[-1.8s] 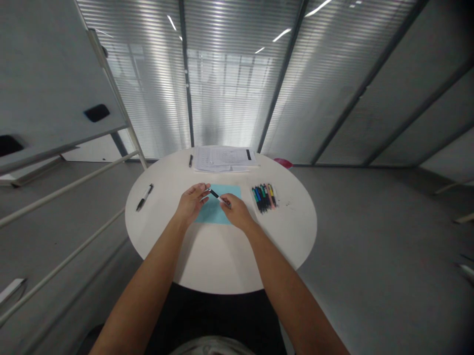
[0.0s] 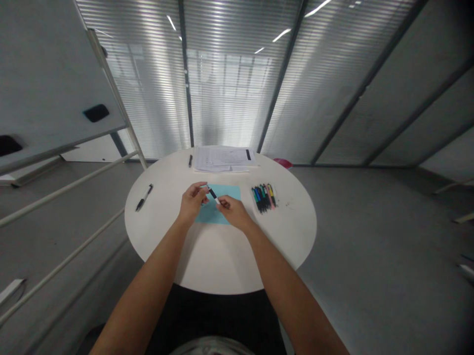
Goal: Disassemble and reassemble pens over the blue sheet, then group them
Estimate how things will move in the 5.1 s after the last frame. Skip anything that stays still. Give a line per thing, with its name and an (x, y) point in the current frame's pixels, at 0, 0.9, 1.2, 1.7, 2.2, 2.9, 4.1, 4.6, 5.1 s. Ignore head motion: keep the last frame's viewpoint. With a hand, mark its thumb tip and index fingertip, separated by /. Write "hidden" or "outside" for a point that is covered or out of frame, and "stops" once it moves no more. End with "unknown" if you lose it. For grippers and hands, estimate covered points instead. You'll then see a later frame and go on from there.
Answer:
left hand: (207, 189)/(206, 184) (188, 188)/(192, 188) (199, 202)/(199, 197) (203, 202)/(202, 200) (201, 189)/(200, 186) (202, 188)/(202, 188) (205, 191)/(203, 192) stops
right hand: (218, 205)/(216, 202) (224, 202)/(221, 198) (228, 201)/(225, 197) (226, 203)/(222, 200) stops

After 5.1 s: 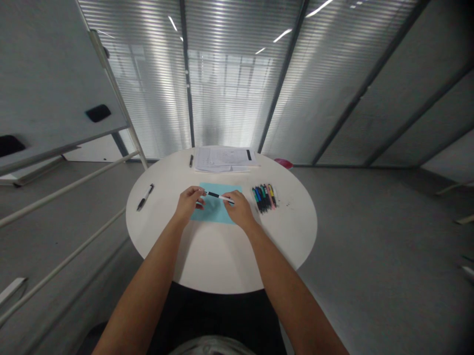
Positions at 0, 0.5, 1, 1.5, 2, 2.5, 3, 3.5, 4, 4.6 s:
left hand: (204, 191)/(204, 192) (206, 192)/(206, 191) (208, 193)/(208, 191) (207, 192)/(207, 193) (208, 193)/(210, 192) (210, 195)/(212, 193) stops

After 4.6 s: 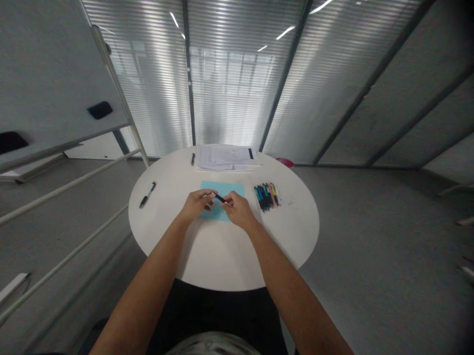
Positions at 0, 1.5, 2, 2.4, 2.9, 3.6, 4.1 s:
white pen with black grip: (225, 202) (223, 199) (221, 198) (218, 196) (233, 186) (249, 197) (248, 196)
left hand: (216, 195)/(217, 194) (212, 191)/(213, 190) (210, 190)/(211, 189) (206, 187)/(207, 185) (216, 194)/(216, 193) (200, 198)/(203, 197) (204, 201)/(205, 201)
right hand: (223, 203)/(224, 202) (223, 199)/(221, 203) (220, 201)/(221, 200) (223, 198)/(221, 194) (257, 181)/(239, 183) (269, 185)/(258, 196) (269, 185)/(259, 194)

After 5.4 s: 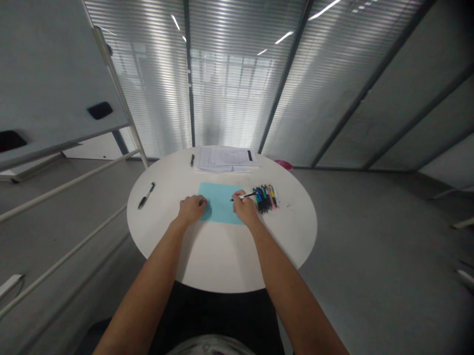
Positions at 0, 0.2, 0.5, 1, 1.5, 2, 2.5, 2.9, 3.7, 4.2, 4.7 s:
white pen with black grip: (244, 196) (243, 197) (240, 196) (241, 197) (248, 198) (250, 204) (233, 198) (246, 192) (252, 193) stops
right hand: (235, 196)/(233, 199) (234, 199)/(231, 204) (231, 198)/(232, 205) (242, 192)/(234, 190) (257, 185)/(247, 187) (262, 185)/(257, 198) (233, 206)/(228, 189) (250, 201)/(243, 198) (257, 200)/(253, 197) (248, 196)/(246, 197) (235, 204)/(232, 203)

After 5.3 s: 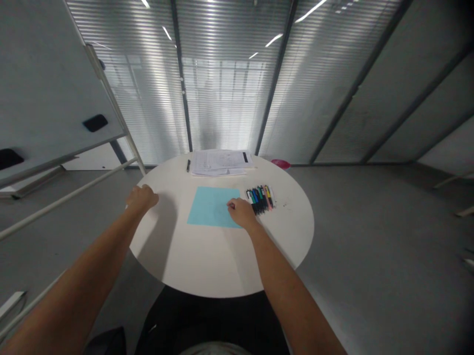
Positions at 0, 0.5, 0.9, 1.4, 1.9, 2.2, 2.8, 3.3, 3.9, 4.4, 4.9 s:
white pen with black grip and clip: (160, 200) (179, 195) (194, 192) (219, 196) (217, 199) stops
right hand: (232, 207)/(228, 206) (231, 207)/(228, 206) (229, 202)/(227, 201) (234, 192)/(230, 196) (233, 196)/(229, 198) (231, 195)/(228, 198) (233, 193)/(235, 201) stops

